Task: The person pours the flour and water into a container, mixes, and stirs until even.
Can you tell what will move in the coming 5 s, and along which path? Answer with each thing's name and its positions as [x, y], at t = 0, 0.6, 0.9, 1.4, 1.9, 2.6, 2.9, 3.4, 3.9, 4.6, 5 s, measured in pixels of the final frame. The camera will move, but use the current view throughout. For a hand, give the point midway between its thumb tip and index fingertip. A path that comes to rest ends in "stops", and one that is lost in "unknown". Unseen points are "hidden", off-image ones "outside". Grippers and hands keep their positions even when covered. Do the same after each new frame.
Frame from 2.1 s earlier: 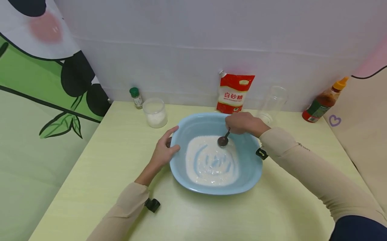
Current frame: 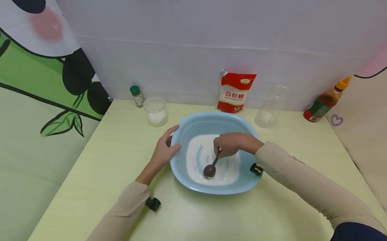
dark metal spoon: [212, 168] [223, 141] [205, 144] [204, 171] [233, 151] [201, 144] [194, 161] [227, 166] [218, 139] [198, 168] [233, 163]
right hand: [214, 157] [224, 134] [208, 137] [207, 162] [234, 142] [204, 138] [198, 154] [229, 154] [223, 133] [203, 158] [231, 149]

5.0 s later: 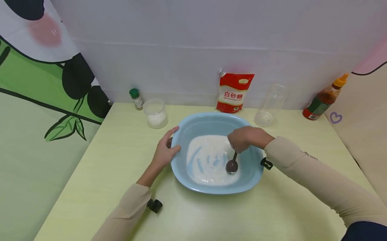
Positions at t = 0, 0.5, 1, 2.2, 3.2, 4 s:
dark metal spoon: [233, 163] [223, 133] [195, 143] [224, 141] [227, 166] [200, 146]
right hand: [231, 149] [223, 128] [200, 139] [226, 133] [229, 154] [205, 142]

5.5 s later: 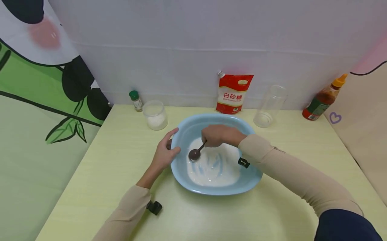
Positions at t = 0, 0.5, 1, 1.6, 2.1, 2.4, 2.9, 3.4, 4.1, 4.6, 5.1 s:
dark metal spoon: [197, 153] [215, 174] [234, 147] [200, 155] [215, 174] [234, 165] [214, 143] [201, 167] [224, 140] [204, 161] [231, 166]
right hand: [201, 147] [217, 163] [232, 137] [203, 148] [216, 162] [231, 152] [216, 136] [205, 157] [226, 134] [208, 153] [230, 154]

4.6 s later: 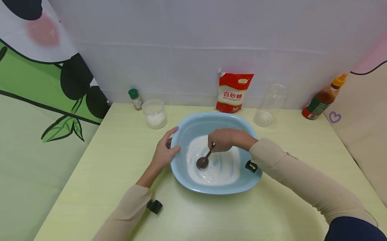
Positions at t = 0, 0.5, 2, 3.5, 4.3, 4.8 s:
dark metal spoon: [204, 160] [231, 165] [229, 161] [228, 152] [197, 167] [229, 151]
right hand: [208, 152] [230, 153] [230, 151] [228, 143] [200, 157] [230, 141]

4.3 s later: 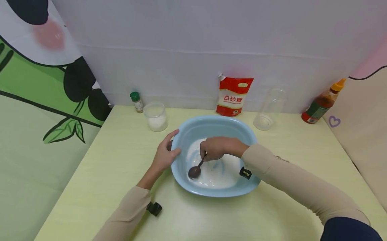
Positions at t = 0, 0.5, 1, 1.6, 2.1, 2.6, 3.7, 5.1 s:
dark metal spoon: [197, 169] [229, 154] [203, 138] [217, 171] [222, 143] [194, 157] [201, 144] [200, 146]
right hand: [200, 160] [229, 144] [207, 136] [218, 159] [224, 136] [199, 151] [205, 141] [205, 143]

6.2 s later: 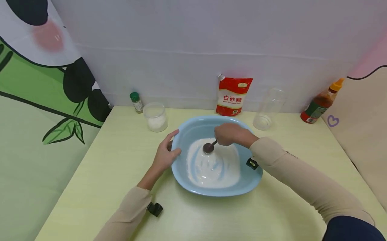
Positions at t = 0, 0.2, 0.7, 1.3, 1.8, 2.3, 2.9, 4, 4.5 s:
dark metal spoon: [210, 147] [208, 159] [227, 144] [211, 136] [195, 152] [199, 147] [203, 140] [225, 144] [197, 158]
right hand: [215, 143] [213, 151] [228, 137] [211, 133] [203, 149] unknown

